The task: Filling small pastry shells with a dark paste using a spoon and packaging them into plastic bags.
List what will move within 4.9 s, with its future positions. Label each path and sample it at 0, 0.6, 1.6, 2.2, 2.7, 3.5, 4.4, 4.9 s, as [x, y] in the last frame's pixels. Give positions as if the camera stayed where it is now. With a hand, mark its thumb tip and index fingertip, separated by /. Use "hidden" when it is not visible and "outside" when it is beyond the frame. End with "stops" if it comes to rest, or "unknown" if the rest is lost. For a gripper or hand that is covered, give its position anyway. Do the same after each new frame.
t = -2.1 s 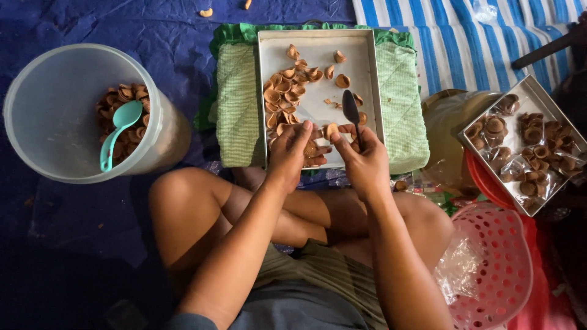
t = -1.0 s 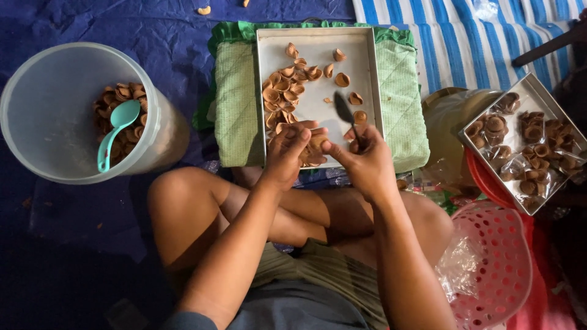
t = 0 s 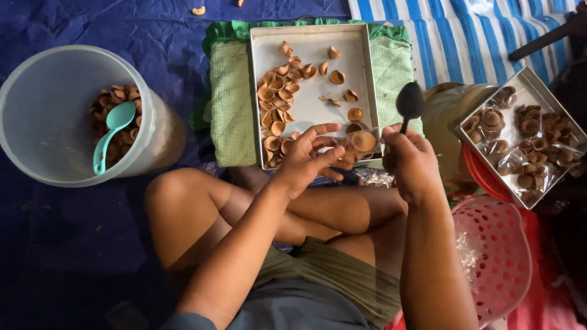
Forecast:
metal spoon: [408, 106] hidden [453, 250] [525, 258] [500, 211] hidden [458, 259] [454, 264]
small clear plastic bag: [356, 145] [512, 122] [535, 144] stops
bunch of empty clear plastic bags: [465, 256] [465, 256] [462, 248] [474, 247] [381, 195] [494, 218] [456, 249] [461, 248]
left hand: [342, 148]/[338, 127] [248, 143]/[244, 128] [229, 143]/[229, 133] [235, 147]/[234, 137] [350, 215]/[342, 166] [405, 210]/[409, 202] [384, 220]/[388, 215] [378, 218]/[384, 213]
right hand: [388, 127]/[385, 137] [548, 121]/[544, 121] [437, 249]/[456, 249] [515, 258]/[513, 255] [429, 199]/[426, 207] [547, 250]/[541, 248] [444, 272]/[450, 279] [436, 275]/[445, 288]

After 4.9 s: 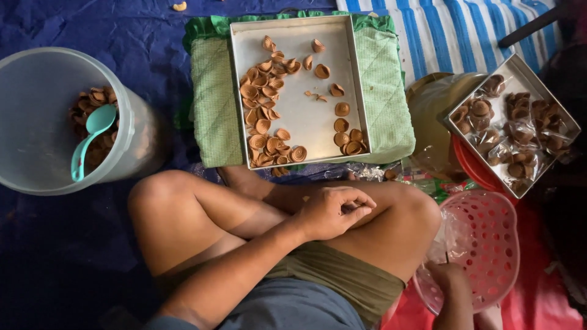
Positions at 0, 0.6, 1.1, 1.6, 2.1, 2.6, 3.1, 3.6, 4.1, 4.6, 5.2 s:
metal spoon: [447, 252] [442, 257] [442, 255] [441, 237] [439, 211] [436, 169] [416, 152] [362, 160] [366, 165] [369, 165] [365, 162]
small clear plastic bag: hidden hidden hidden hidden [517, 234] [380, 174] [338, 144] [341, 160] [327, 167] [329, 159] [330, 171]
left hand: [364, 211]/[370, 206] [367, 211]/[370, 207] [361, 208]/[366, 205] [354, 205]/[358, 199] [361, 208]/[366, 203] [365, 182]/[374, 178] [335, 163]/[325, 159] [340, 173]/[340, 163] [331, 162]/[296, 126] [315, 153]/[315, 147] [329, 167]/[321, 169]
right hand: [429, 264]/[438, 276] [432, 272]/[433, 281] [425, 275]/[443, 261] [445, 271]/[445, 279] [548, 241]/[530, 247] [407, 175]/[400, 186] [375, 162]/[388, 158] [331, 174]/[336, 170] [344, 169]/[341, 176] [350, 168]/[348, 171] [330, 173]/[347, 196]

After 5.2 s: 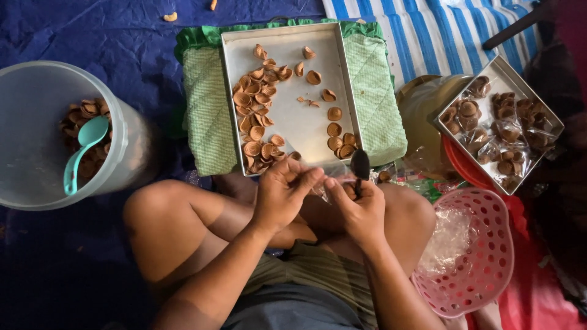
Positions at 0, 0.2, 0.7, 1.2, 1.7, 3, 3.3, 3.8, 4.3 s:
metal spoon: [360, 169] [364, 166] [351, 155] [340, 150] [315, 172] [308, 61] [284, 97] [293, 135] [301, 131]
small clear plastic bag: [326, 179] [328, 182] [325, 184] [317, 198] [309, 209] [220, 173] [222, 177] [216, 167] [252, 138]
left hand: [325, 175]/[317, 177] [329, 176]/[321, 185] [322, 191]/[319, 194] [314, 198]/[321, 198] [309, 192]/[310, 190] [206, 156]/[222, 157] [203, 160]/[219, 160] [198, 150]/[217, 155] [232, 121]/[245, 133]
right hand: [326, 181]/[343, 203] [326, 181]/[334, 191] [324, 187]/[335, 185] [311, 197]/[329, 172] [301, 202]/[333, 158] [330, 80]/[325, 68] [299, 96]/[292, 92] [311, 138]/[300, 135] [325, 136]/[312, 125]

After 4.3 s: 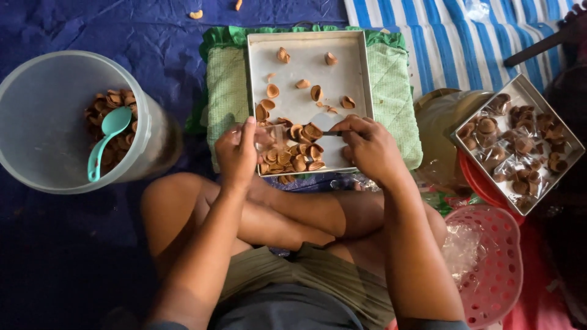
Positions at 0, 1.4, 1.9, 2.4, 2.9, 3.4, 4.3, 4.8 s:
metal spoon: [319, 133] [305, 154] [329, 139] [314, 124] [330, 103] [307, 130] [322, 153] [340, 132]
small clear plastic bag: [270, 138] [265, 156] [279, 145] [294, 142] [297, 136] [306, 154] [299, 175] [305, 152]
left hand: [252, 119]/[264, 132] [254, 139]/[263, 147] [265, 123]/[273, 133] [285, 108]/[295, 122] [282, 109]/[290, 123] [306, 123]/[309, 130] [306, 144]/[308, 143] [320, 153]/[313, 135]
right hand: [343, 140]/[330, 128] [322, 155]/[316, 154] [355, 141]/[344, 139] [338, 116]/[330, 119] [326, 132]/[348, 108] [319, 140]/[324, 141] [320, 163]/[326, 142] [328, 140]/[329, 155]

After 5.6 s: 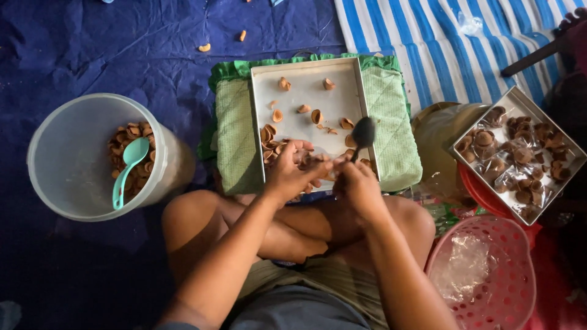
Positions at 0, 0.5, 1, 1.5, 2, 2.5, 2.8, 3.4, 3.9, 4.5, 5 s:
metal spoon: [362, 137] [548, 135] [503, 190] [475, 225] [456, 248] [464, 273] [459, 271] [456, 270] [446, 262] [452, 245] [474, 249]
small clear plastic bag: [319, 166] [478, 138] [522, 139] [514, 154] stops
bunch of empty clear plastic bags: [460, 267] [460, 267] [460, 267] [460, 267] [466, 257] [462, 267] [462, 267] [462, 270] [463, 268] [474, 253] [480, 256]
left hand: [329, 165]/[311, 149] [311, 166]/[313, 156] [241, 163]/[244, 155] [236, 162]/[240, 155] [222, 168]/[221, 162] [227, 172]/[225, 167] [229, 174]/[227, 169] [228, 175]/[227, 170] [228, 177]/[226, 172] [229, 177]/[226, 172] [237, 179]/[235, 174]
right hand: [340, 164]/[342, 174] [481, 157]/[484, 145] [549, 135]/[537, 136] [542, 223]/[536, 231] [439, 272]/[453, 283] [435, 296]/[473, 312] [444, 292]/[450, 306] [436, 295]/[455, 309] [427, 274]/[435, 299] [437, 263]/[444, 270] [455, 274]/[463, 280]

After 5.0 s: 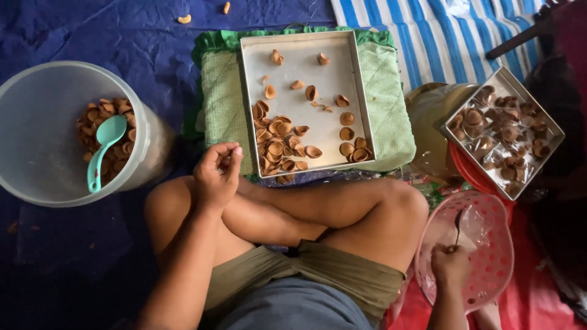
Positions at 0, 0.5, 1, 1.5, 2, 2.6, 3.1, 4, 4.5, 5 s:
metal spoon: [459, 225] [484, 229] [517, 235] [562, 243] [577, 251] [502, 222] [432, 231] [440, 224] [450, 221] [502, 235]
bunch of empty clear plastic bags: [470, 229] [455, 249] [496, 227] [482, 251] [502, 217] [441, 186] [453, 240] [468, 250] [473, 256] [453, 246]
left hand: [239, 153]/[236, 148] [241, 153]/[238, 149] [241, 155]/[238, 150] [244, 156]/[241, 151] [260, 163]/[256, 158] [338, 222]/[345, 188] [310, 229]/[314, 217] stops
right hand: [441, 248]/[447, 252] [487, 271]/[496, 275] [527, 244]/[527, 256] [528, 254]/[542, 259] [520, 235]/[554, 249] [459, 211]/[479, 201] [422, 251]/[421, 255] [419, 241]/[423, 246] [429, 244]/[432, 252] [474, 243]/[476, 251]

